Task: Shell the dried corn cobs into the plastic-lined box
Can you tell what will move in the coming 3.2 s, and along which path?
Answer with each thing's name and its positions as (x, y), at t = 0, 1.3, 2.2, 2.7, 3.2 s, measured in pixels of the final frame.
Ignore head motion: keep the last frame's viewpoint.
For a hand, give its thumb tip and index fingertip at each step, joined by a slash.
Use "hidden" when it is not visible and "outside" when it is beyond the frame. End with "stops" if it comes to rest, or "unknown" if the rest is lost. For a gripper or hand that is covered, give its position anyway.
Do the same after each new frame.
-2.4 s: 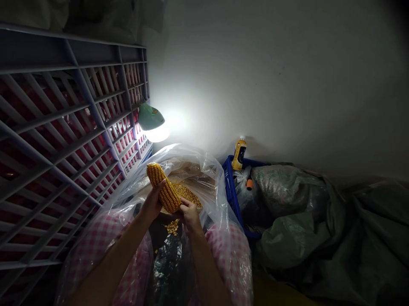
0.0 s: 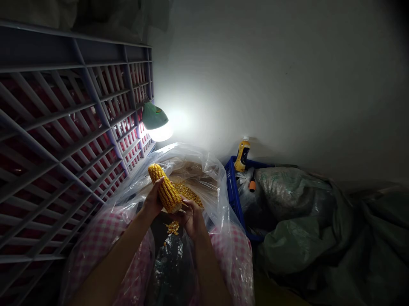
dried yellow corn cob: (166, 189) (174, 201) (174, 197) (167, 201) (192, 193)
orange-handled shelling tool: (253, 182) (255, 179) (257, 191) (180, 232) (207, 201)
left hand: (165, 178)/(169, 181) (173, 189)/(183, 192) (168, 186)/(177, 190) (166, 206)/(156, 188) (167, 187)/(180, 188)
right hand: (185, 203)/(178, 197) (254, 177)/(253, 175) (254, 191)/(254, 193) (171, 236)/(175, 221) (206, 186)/(201, 188)

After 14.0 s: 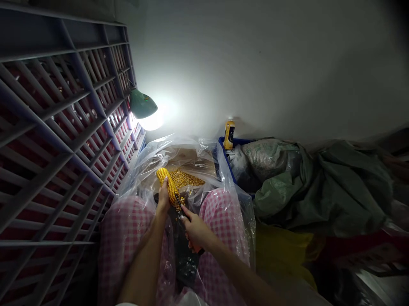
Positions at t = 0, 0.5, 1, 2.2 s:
right hand: (183, 217)/(183, 207) (182, 215)/(182, 203) (182, 217)/(182, 204) (188, 237)/(186, 222)

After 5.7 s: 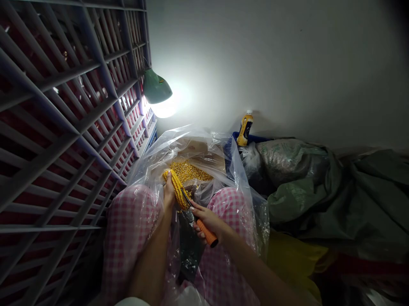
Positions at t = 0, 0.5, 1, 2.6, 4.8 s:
orange-handled shelling tool: (201, 224) (196, 222) (194, 216) (193, 233) (200, 247)
right hand: (191, 210)/(191, 202) (189, 213)/(188, 201) (190, 212)/(187, 201) (196, 217)/(190, 239) (194, 230)/(195, 220)

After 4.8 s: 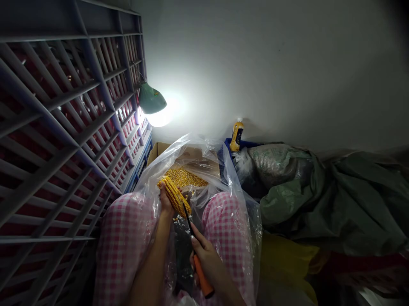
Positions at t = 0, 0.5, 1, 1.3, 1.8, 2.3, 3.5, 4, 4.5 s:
orange-handled shelling tool: (196, 253) (195, 249) (194, 245) (192, 244) (190, 240) (189, 235) (197, 254) (190, 236) (190, 234)

